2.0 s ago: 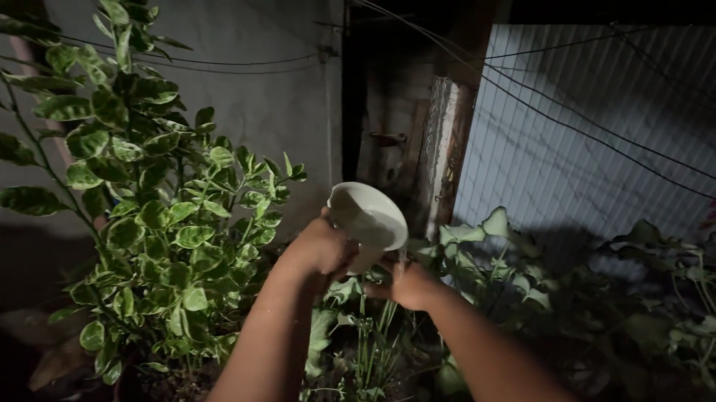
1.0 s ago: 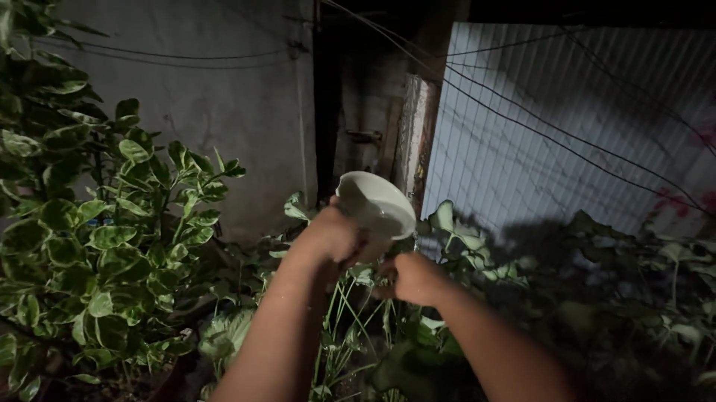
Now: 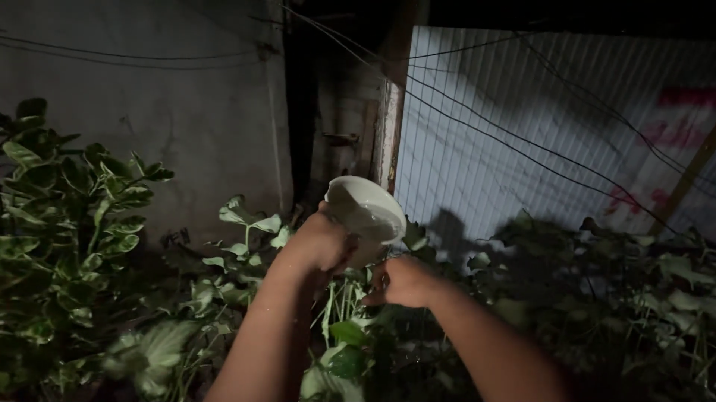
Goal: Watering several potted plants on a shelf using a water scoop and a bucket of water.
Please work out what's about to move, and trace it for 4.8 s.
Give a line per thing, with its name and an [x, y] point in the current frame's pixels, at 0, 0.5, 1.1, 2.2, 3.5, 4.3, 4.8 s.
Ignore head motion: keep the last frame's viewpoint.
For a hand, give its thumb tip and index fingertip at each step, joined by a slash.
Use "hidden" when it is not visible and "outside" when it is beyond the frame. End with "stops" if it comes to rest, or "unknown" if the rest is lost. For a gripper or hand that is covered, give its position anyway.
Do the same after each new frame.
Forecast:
white plastic water scoop: [366, 218] [401, 217] [423, 224] [494, 230] [577, 226] [618, 221] [649, 218]
left hand: [350, 236]/[346, 218] [389, 238]/[379, 218] [419, 236]/[400, 219] [489, 253]/[467, 225] [572, 248]/[548, 216] [618, 240]/[590, 217] [647, 244]/[614, 203]
right hand: [365, 308]/[382, 291] [398, 298]/[421, 283] [416, 321]/[417, 282] [498, 321]/[475, 268] [576, 327]/[537, 278] [606, 336]/[564, 285] [642, 324]/[596, 275]

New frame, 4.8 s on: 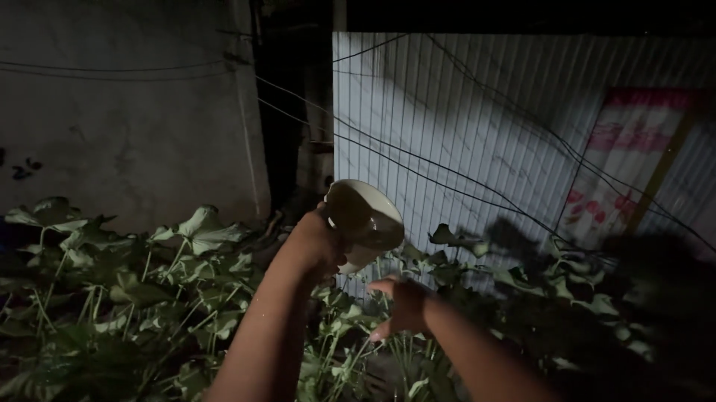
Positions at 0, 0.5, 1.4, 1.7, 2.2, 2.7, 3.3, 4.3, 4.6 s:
white plastic water scoop: [364, 222] [402, 218] [472, 224] [502, 220] [538, 219] [580, 222] [633, 225] outside outside
left hand: [344, 250]/[338, 206] [387, 238]/[375, 201] [451, 253]/[439, 203] [482, 243]/[465, 198] [523, 237]/[504, 201] [567, 248]/[545, 207] [616, 244]/[598, 212] outside/[715, 203] outside
right hand: [376, 339]/[372, 285] [408, 329]/[396, 275] [467, 337]/[444, 301] [486, 334]/[465, 303] [537, 331]/[507, 302] [565, 342]/[530, 310] [595, 336]/[556, 298] [711, 315]/[664, 279] outside/[701, 282]

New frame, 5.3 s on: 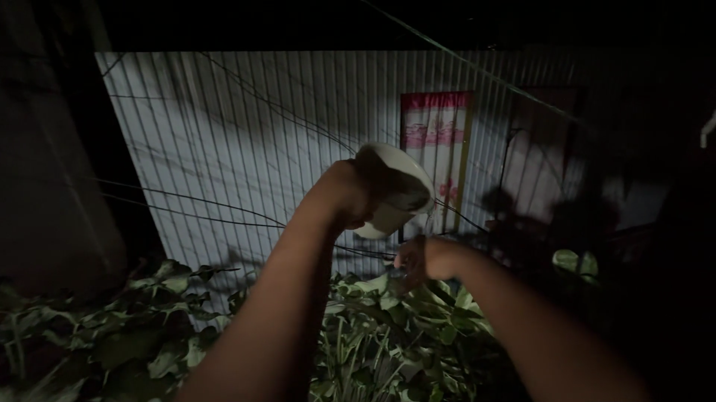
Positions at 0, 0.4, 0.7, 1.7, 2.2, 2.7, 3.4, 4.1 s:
white plastic water scoop: [392, 189] [426, 190] [441, 189] [329, 199] [252, 204] [201, 213] [136, 224] [0, 268]
left hand: [366, 216]/[366, 192] [392, 211]/[410, 188] [413, 205]/[418, 193] [303, 225]/[303, 207] [220, 237]/[222, 212] [164, 248]/[173, 223] [99, 268]/[106, 227] outside
right hand: [401, 275]/[400, 263] [421, 296]/[424, 274] [436, 289]/[433, 267] [334, 300]/[341, 266] [262, 312]/[271, 258] [211, 331]/[222, 260] [161, 338]/[163, 270] [45, 394]/[70, 311]

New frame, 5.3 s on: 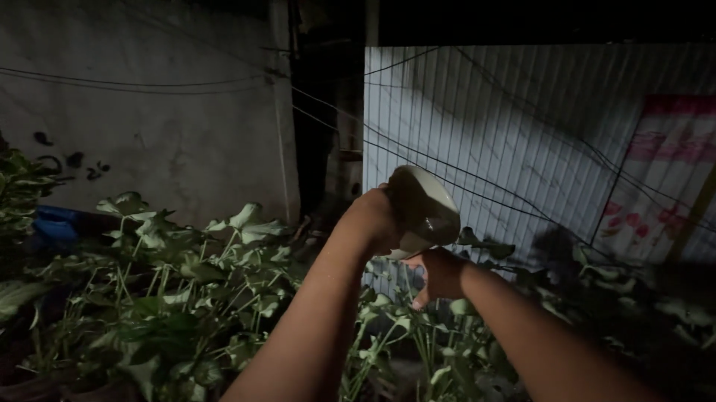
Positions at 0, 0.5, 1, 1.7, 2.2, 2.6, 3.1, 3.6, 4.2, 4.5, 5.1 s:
white plastic water scoop: [422, 210] [359, 208] [330, 207] [271, 215] [273, 251] [287, 284] [329, 313] [395, 334] [417, 286] [400, 237] [333, 212]
left hand: [397, 242]/[393, 202] [333, 236]/[334, 210] [304, 236]/[302, 214] [253, 229]/[249, 203] [259, 264]/[259, 250] [276, 303]/[256, 291] [300, 330]/[289, 326] [311, 338]/[299, 344] [332, 335]/[327, 327] [350, 320]/[352, 308] [330, 302]/[330, 298]
right hand: [417, 309]/[403, 259] [365, 321]/[355, 272] [348, 334]/[337, 290] [289, 319]/[296, 281] [306, 271]/[297, 283] [302, 295]/[281, 318] [342, 331]/[323, 339] [396, 347]/[389, 351] [429, 309]/[435, 287] [415, 254]/[424, 229] [342, 225]/[362, 191]

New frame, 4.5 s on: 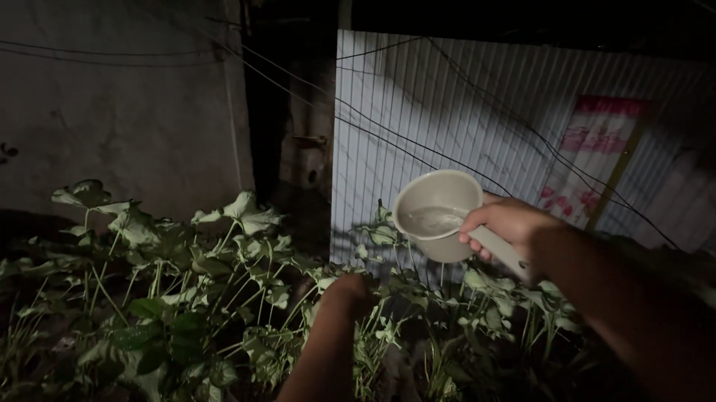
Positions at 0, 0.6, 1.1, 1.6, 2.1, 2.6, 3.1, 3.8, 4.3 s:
white plastic water scoop: [442, 217] [376, 195] [326, 189] [288, 177] [236, 166] [194, 160] [158, 148] [83, 120] [20, 96]
left hand: [375, 300]/[372, 289] [353, 284]/[349, 281] [314, 292]/[314, 289] [288, 287]/[287, 282] [251, 290]/[251, 285] [220, 295]/[224, 290] [195, 289]/[208, 274] [137, 272]/[152, 264] [94, 261]/[123, 247]
right hand: [465, 231]/[460, 209] [395, 206]/[401, 174] [342, 198]/[354, 166] [306, 183]/[313, 153] [248, 177]/[267, 150] [202, 166]/[224, 137] [166, 152]/[184, 123] [82, 126]/[116, 100] [24, 101]/[52, 78]

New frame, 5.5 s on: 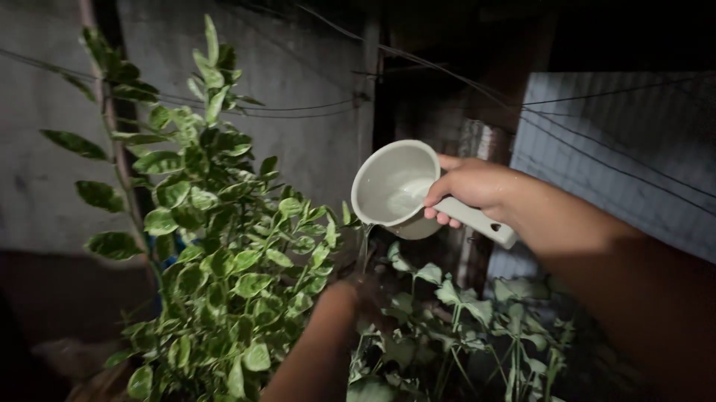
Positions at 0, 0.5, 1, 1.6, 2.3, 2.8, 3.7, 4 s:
white plastic water scoop: [401, 189] [460, 187] [508, 199] [552, 202] [575, 206] [601, 201] [673, 210] [685, 207]
left hand: [403, 335]/[411, 312] [430, 330]/[439, 309] [477, 343]/[484, 318] [517, 361]/[522, 331] [545, 361]/[546, 332] [574, 346]/[567, 323] [620, 346]/[599, 319] [646, 355]/[624, 321]
right hand: [427, 195]/[417, 164] [490, 197]/[476, 170] [544, 210]/[527, 175] [594, 216]/[574, 174] [622, 220]/[599, 176] [651, 219]/[623, 175] outside/[689, 181] outside/[701, 179]

